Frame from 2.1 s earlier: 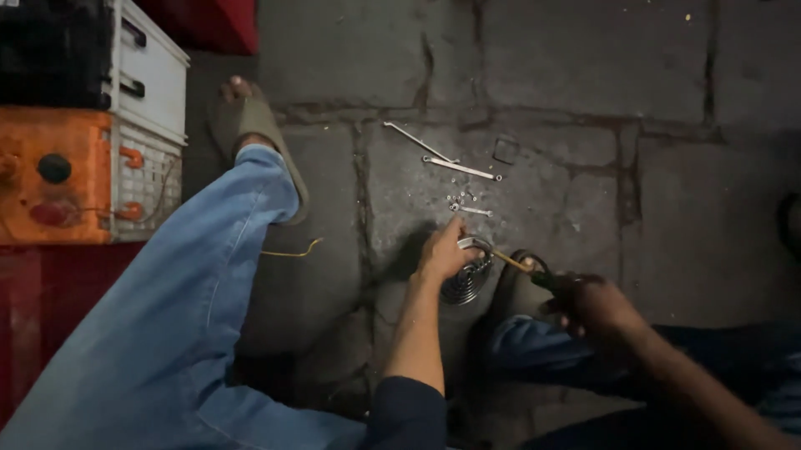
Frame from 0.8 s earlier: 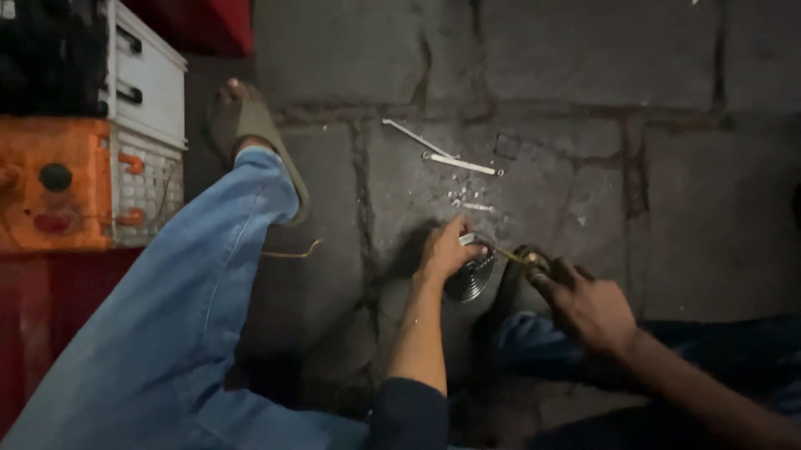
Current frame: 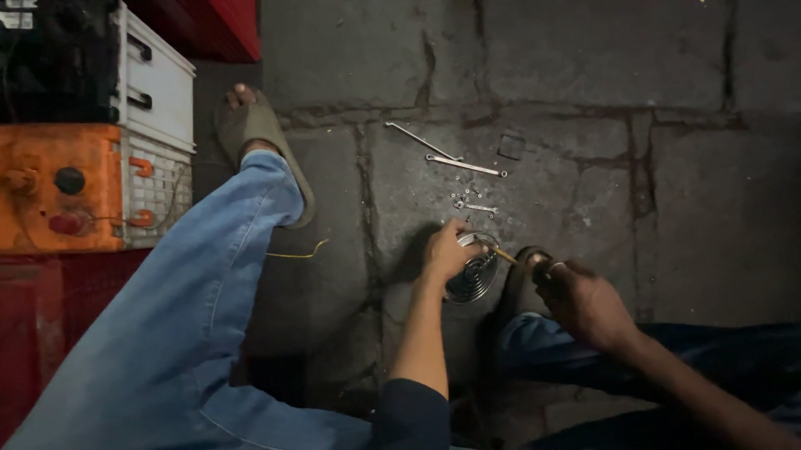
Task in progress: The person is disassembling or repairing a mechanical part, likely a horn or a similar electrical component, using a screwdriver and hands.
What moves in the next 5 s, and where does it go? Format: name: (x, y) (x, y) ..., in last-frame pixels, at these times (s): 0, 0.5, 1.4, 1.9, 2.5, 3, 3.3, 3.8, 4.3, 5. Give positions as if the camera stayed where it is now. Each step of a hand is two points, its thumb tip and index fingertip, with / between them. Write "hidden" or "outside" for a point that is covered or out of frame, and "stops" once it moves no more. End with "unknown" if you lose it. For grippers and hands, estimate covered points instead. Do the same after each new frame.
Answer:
green-handled screwdriver: (526, 266) (531, 270) (530, 283) (530, 278) (533, 267) (538, 270) (536, 263) (538, 262) (535, 269) (534, 255)
left hand: (486, 250)/(466, 229) (480, 246)/(461, 228) (482, 257)/(479, 237) (486, 256)/(483, 238) (488, 254)/(485, 237) (490, 257)/(488, 236) (490, 255)/(488, 234) (487, 254)/(484, 234) (488, 253)/(482, 232) (489, 253)/(476, 226)
right hand: (546, 294)/(545, 277) (542, 285)/(550, 273) (547, 295)/(544, 292) (540, 287)/(541, 277) (557, 292)/(555, 290) (558, 302)/(540, 275) (564, 280)/(558, 277) (555, 269)/(557, 283) (550, 280)/(544, 278) (567, 279)/(557, 262)

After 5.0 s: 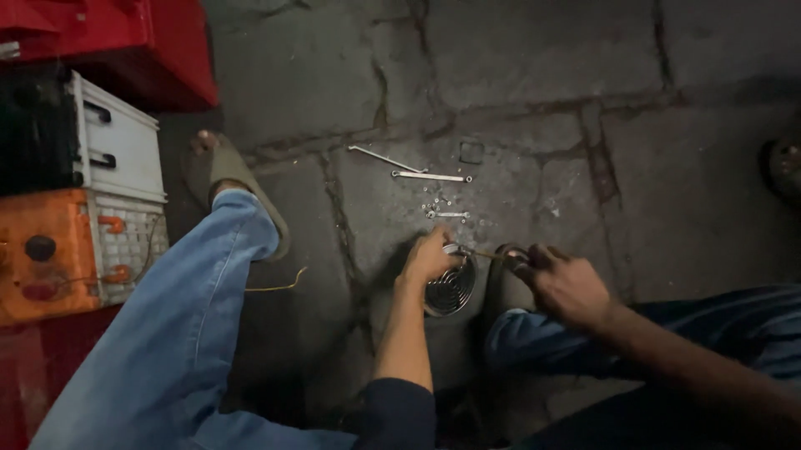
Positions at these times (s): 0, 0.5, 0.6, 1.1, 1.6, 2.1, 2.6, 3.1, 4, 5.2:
left hand: (463, 261)/(447, 235) (463, 260)/(449, 236) (463, 259)/(449, 236) (461, 260)/(452, 241) (460, 261)/(451, 241) (460, 259)/(450, 240) (462, 260)/(452, 240) (462, 258)/(452, 240) (461, 256)/(451, 237) (462, 257)/(446, 216)
right hand: (537, 276)/(526, 261) (538, 281)/(520, 260) (530, 269)/(518, 254) (533, 270)/(525, 254) (531, 264)/(534, 237) (541, 260)/(543, 246) (535, 263)/(542, 255) (531, 263)/(536, 243) (535, 254)/(544, 246) (529, 252)/(533, 239)

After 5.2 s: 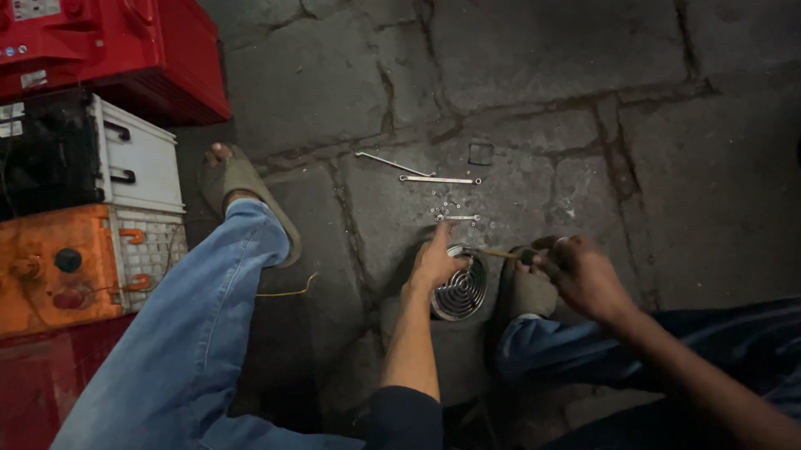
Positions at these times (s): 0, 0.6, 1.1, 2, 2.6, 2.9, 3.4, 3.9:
green-handled screwdriver: (511, 256) (518, 256) (788, 69) (554, 170) stops
chrome horn grille cover: (458, 285) (457, 279) (450, 254) (447, 237) (432, 247) (437, 244) (438, 244) (446, 236)
left hand: (470, 263)/(453, 221) (467, 253)/(455, 244) (443, 234)/(438, 220) (422, 214)/(425, 205) (420, 229)/(430, 213) (429, 221)/(442, 212) (431, 218)/(445, 211) (444, 217)/(451, 206)
right hand: (535, 258)/(540, 243) (555, 265)/(557, 265) (705, 153)/(687, 171) (501, 209)/(469, 230) (478, 269)/(469, 211) (479, 274)/(472, 211) (470, 271)/(476, 207) (478, 268)/(479, 207)

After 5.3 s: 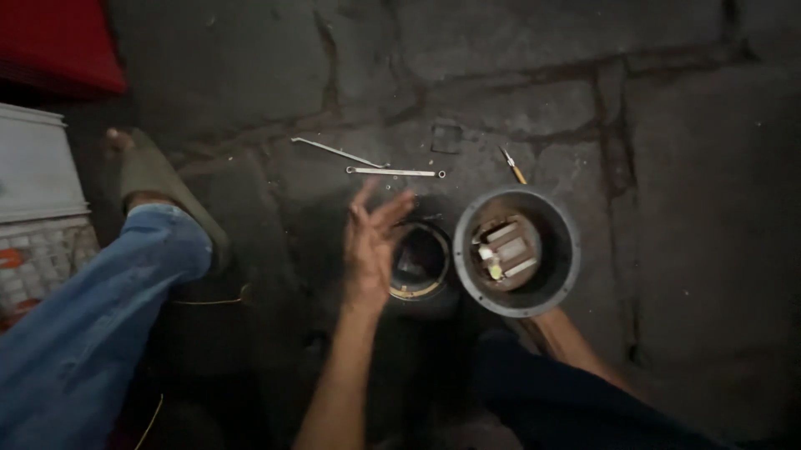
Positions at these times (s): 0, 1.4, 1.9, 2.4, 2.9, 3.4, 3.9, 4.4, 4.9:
round gray metal horn housing: (516, 252) (310, 410) outside outside outside outside outside outside outside
small dark sandpaper piece: (446, 139) (462, 168) outside outside outside outside outside outside outside
left hand: (358, 207)/(379, 184) (228, 376)/(288, 339) outside outside outside/(281, 426) outside/(311, 428) outside/(309, 435) outside/(293, 446) outside/(291, 439)
right hand: (534, 264)/(526, 249) (489, 157)/(489, 135) (705, 295)/(686, 270) outside outside outside outside outside outside

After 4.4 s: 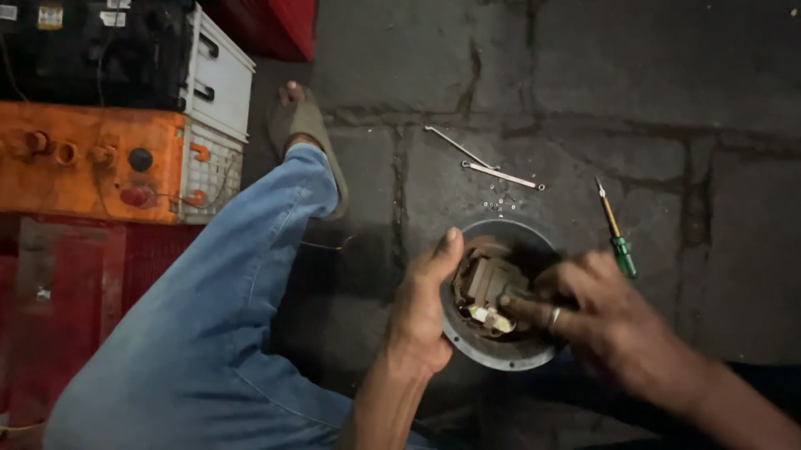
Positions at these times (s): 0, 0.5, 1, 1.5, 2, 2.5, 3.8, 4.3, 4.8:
round gray metal horn housing: (503, 295) (505, 289) (505, 281) (553, 285) (472, 276) (498, 304) (484, 302) (480, 312) (474, 298)
small dark sandpaper piece: (513, 300) (524, 281) (529, 278) (586, 223) (596, 255) (491, 295) (490, 314) stops
left hand: (450, 229)/(494, 237) (448, 227)/(491, 234) (443, 228)/(480, 232) (426, 227)/(496, 196) (407, 260)/(447, 244) (429, 240)/(490, 249) (417, 236)/(483, 253) (415, 242)/(473, 261) (416, 229)/(471, 249)
right hand: (559, 316)/(515, 284) (578, 301)/(524, 273) (573, 301)/(521, 270) (595, 231)/(580, 217) (613, 273)/(601, 257) (536, 318)/(508, 285) (512, 326)/(494, 285) (512, 332)/(486, 291) (510, 327)/(485, 288)

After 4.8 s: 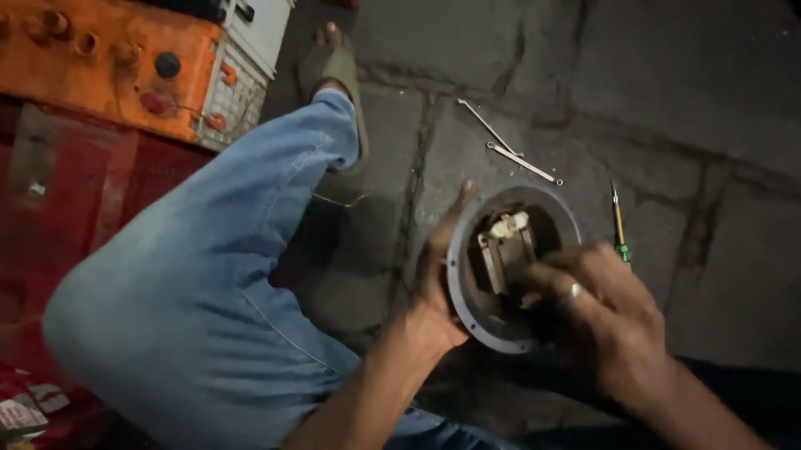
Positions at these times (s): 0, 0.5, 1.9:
round gray metal horn housing: (514, 266) (517, 275) (536, 283)
small dark sandpaper piece: (526, 283) (524, 302) (533, 305)
left hand: (466, 188)/(521, 217) (467, 192)/(527, 219) (490, 208)/(538, 229)
right hand: (545, 300)/(530, 257) (549, 308)/(534, 264) (562, 332)/(544, 277)

